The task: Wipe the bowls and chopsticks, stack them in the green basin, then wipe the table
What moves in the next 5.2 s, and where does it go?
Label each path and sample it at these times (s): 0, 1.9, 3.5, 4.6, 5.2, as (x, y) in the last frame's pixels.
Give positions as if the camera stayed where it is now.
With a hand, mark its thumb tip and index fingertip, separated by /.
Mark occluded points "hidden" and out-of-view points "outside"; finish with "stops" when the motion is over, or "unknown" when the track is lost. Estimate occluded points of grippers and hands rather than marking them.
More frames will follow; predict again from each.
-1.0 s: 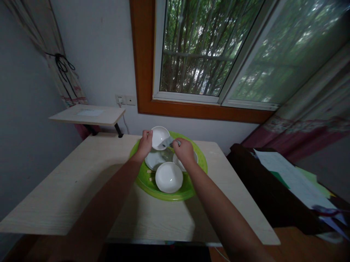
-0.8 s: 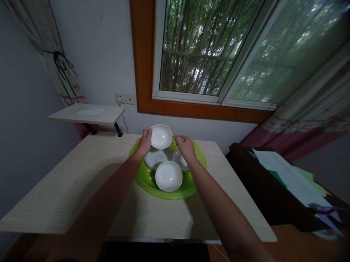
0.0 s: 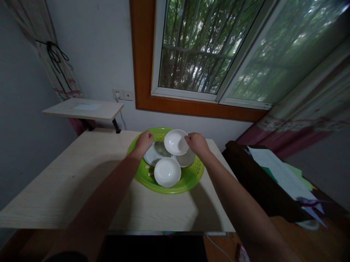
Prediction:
small white bowl: (177, 142) (166, 143) (162, 146) hidden hidden
white floral-patterned plate: (155, 154) (157, 151) (146, 137) (162, 144) (162, 149)
small grey wiping cloth: (189, 137) (176, 138) (172, 142) (158, 148) (161, 143)
left hand: (152, 136)/(153, 137) (155, 145)/(152, 140) (136, 138)/(137, 134) (153, 137)/(154, 140) (153, 138)/(156, 141)
right hand: (186, 136)/(187, 140) (175, 138)/(177, 141) (171, 142)/(172, 144) (161, 153)/(155, 147) (164, 143)/(164, 142)

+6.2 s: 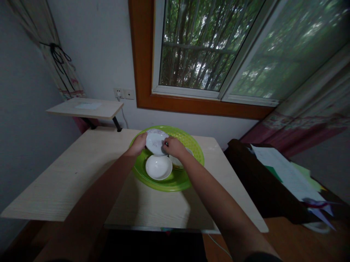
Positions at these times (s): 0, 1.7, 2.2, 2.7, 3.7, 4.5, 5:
white floral-patterned plate: (157, 142) (162, 145) (162, 148) (160, 145) (161, 147) (157, 140) (162, 142)
small grey wiping cloth: (165, 146) (152, 148) (155, 145) (165, 144) (157, 142) (159, 147) (154, 143)
right hand: (165, 145)/(164, 145) (154, 150)/(149, 146) (156, 148)/(154, 139) (167, 146)/(166, 143) (159, 145)/(154, 140) (162, 150)/(162, 150) (156, 150)/(148, 143)

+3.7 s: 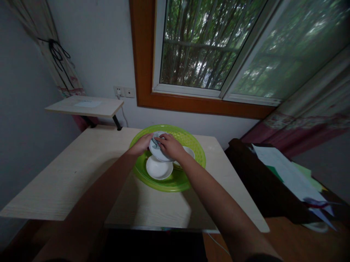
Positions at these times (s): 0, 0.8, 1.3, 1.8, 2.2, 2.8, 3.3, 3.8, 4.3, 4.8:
white floral-patterned plate: (162, 146) (158, 139) (163, 141) (161, 142) (159, 138) (158, 140) (162, 145) (160, 141) (159, 139) (158, 137)
small grey wiping cloth: (157, 141) (160, 146) (154, 142) (164, 134) (166, 140) (157, 145) (158, 138) (166, 141) (156, 148) (158, 148)
left hand: (154, 134)/(157, 138) (146, 130)/(149, 133) (150, 131)/(154, 134) (151, 130)/(155, 132) (146, 129)/(150, 131) (147, 130)/(151, 134) (152, 133)/(155, 138) (148, 131)/(152, 132) (145, 129)/(149, 131) (145, 127)/(148, 129)
right hand: (159, 145)/(154, 139) (162, 149)/(162, 150) (156, 149)/(149, 142) (166, 140)/(162, 132) (167, 142)/(166, 140) (161, 149)/(155, 145) (160, 147)/(156, 138) (170, 141)/(167, 141) (163, 149)/(156, 151) (162, 148)/(159, 151)

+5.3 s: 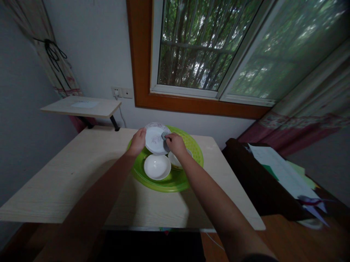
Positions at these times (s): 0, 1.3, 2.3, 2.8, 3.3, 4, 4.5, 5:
white floral-patterned plate: (157, 139) (162, 150) (156, 137) (157, 137) (158, 138) (160, 140) (162, 146) (161, 142)
small grey wiping cloth: (165, 138) (159, 137) (163, 143) (154, 148) (157, 142) (150, 145) (154, 141) (151, 146)
left hand: (145, 129)/(149, 131) (155, 134)/(159, 137) (143, 127)/(147, 130) (143, 127)/(146, 131) unknown
right hand: (168, 139)/(164, 138) (161, 139)/(156, 136) (164, 145)/(163, 144) (152, 152)/(148, 146) (157, 144)/(156, 142) (153, 149)/(144, 146) (155, 143)/(153, 136) (152, 153)/(147, 143)

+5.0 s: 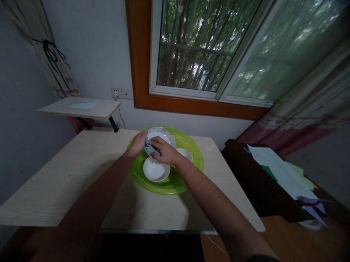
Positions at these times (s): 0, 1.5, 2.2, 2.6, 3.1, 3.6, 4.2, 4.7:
white floral-patterned plate: (160, 143) (158, 143) (157, 139) (162, 149) (161, 146) (156, 138) (159, 141) (164, 149)
small grey wiping cloth: (150, 147) (166, 139) (152, 145) (153, 142) (166, 137) (163, 144) (153, 148) (157, 140)
left hand: (148, 131)/(152, 134) (147, 131)/(151, 134) (143, 130)/(147, 132) (151, 133)/(155, 137) (151, 133)/(155, 135) (141, 129)/(145, 130) (145, 130)/(149, 132) (154, 134)/(158, 137)
right hand: (151, 154)/(146, 144) (170, 139)/(167, 139) (154, 152)/(151, 152) (152, 145)/(150, 142) (169, 138)/(169, 138) (166, 147)/(165, 148) (152, 151)/(149, 150) (155, 142)/(155, 142)

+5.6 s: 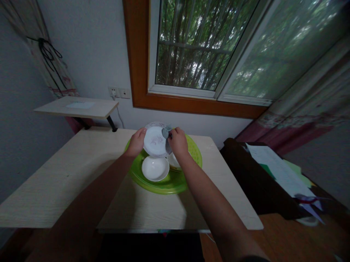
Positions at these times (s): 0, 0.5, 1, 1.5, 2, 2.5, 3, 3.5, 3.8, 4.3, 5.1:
white floral-patterned plate: (157, 140) (157, 141) (160, 147) (161, 148) (159, 145) (155, 138) (156, 138) (161, 144) (163, 148) (159, 144) (158, 141)
small grey wiping cloth: (166, 133) (161, 136) (155, 137) (153, 140) (164, 136) (162, 143) (153, 147) (151, 144) (155, 139) (165, 138) (151, 147)
left hand: (145, 129)/(149, 130) (146, 130)/(149, 131) (151, 133)/(154, 134) (151, 133)/(155, 135) (149, 131)/(153, 134) (141, 128)/(144, 129) (141, 128)/(145, 131) (147, 131)/(152, 134) (151, 133)/(156, 134) (148, 131)/(152, 133) (145, 130)/(149, 133)
right hand: (171, 137)/(169, 135) (165, 138)/(159, 133) (158, 144)/(151, 140) (153, 146)/(146, 141) (165, 137)/(163, 135) (163, 146)/(163, 145) (153, 151)/(149, 150) (149, 146)/(146, 141) (154, 141)/(151, 137) (168, 137)/(166, 138) (150, 152)/(148, 150)

